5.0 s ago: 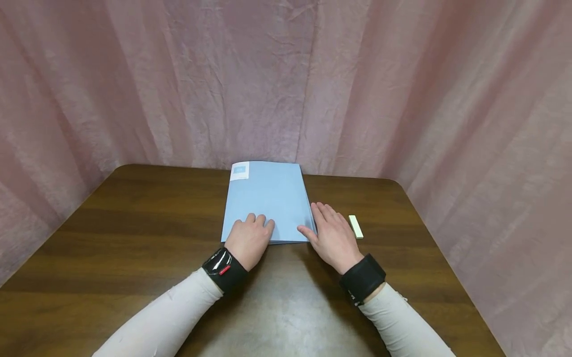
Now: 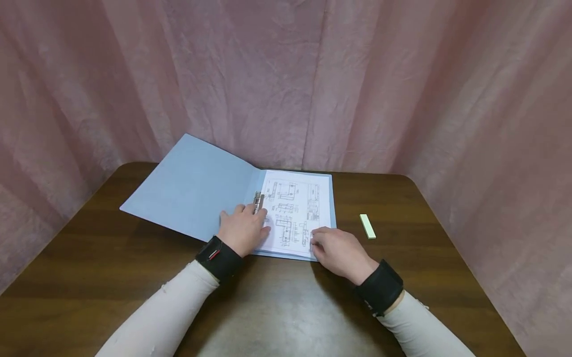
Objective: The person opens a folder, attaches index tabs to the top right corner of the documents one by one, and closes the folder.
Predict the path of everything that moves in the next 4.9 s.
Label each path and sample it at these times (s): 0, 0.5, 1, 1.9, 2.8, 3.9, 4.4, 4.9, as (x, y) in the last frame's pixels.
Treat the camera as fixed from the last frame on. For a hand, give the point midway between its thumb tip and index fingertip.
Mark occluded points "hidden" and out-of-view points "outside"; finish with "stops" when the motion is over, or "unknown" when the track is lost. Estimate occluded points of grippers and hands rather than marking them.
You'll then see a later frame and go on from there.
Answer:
left hand: (265, 221) (264, 225) (266, 230) (266, 238) stops
right hand: (309, 246) (311, 245) (311, 242) (313, 246) (335, 220) (361, 224) stops

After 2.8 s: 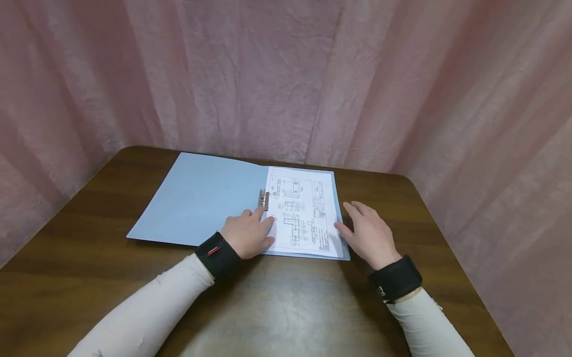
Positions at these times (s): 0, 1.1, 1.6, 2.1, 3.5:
pad of green index tabs: hidden (366, 220) (366, 220) (365, 219) (347, 205)
right hand: (338, 215) (362, 220) (361, 222) (362, 223) (348, 208)

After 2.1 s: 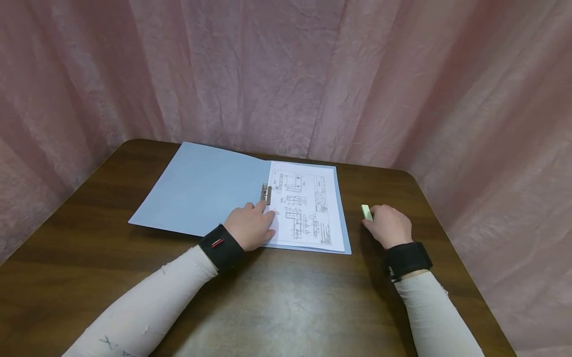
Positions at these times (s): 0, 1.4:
pad of green index tabs: (367, 214) (349, 200)
right hand: (364, 219) (350, 203)

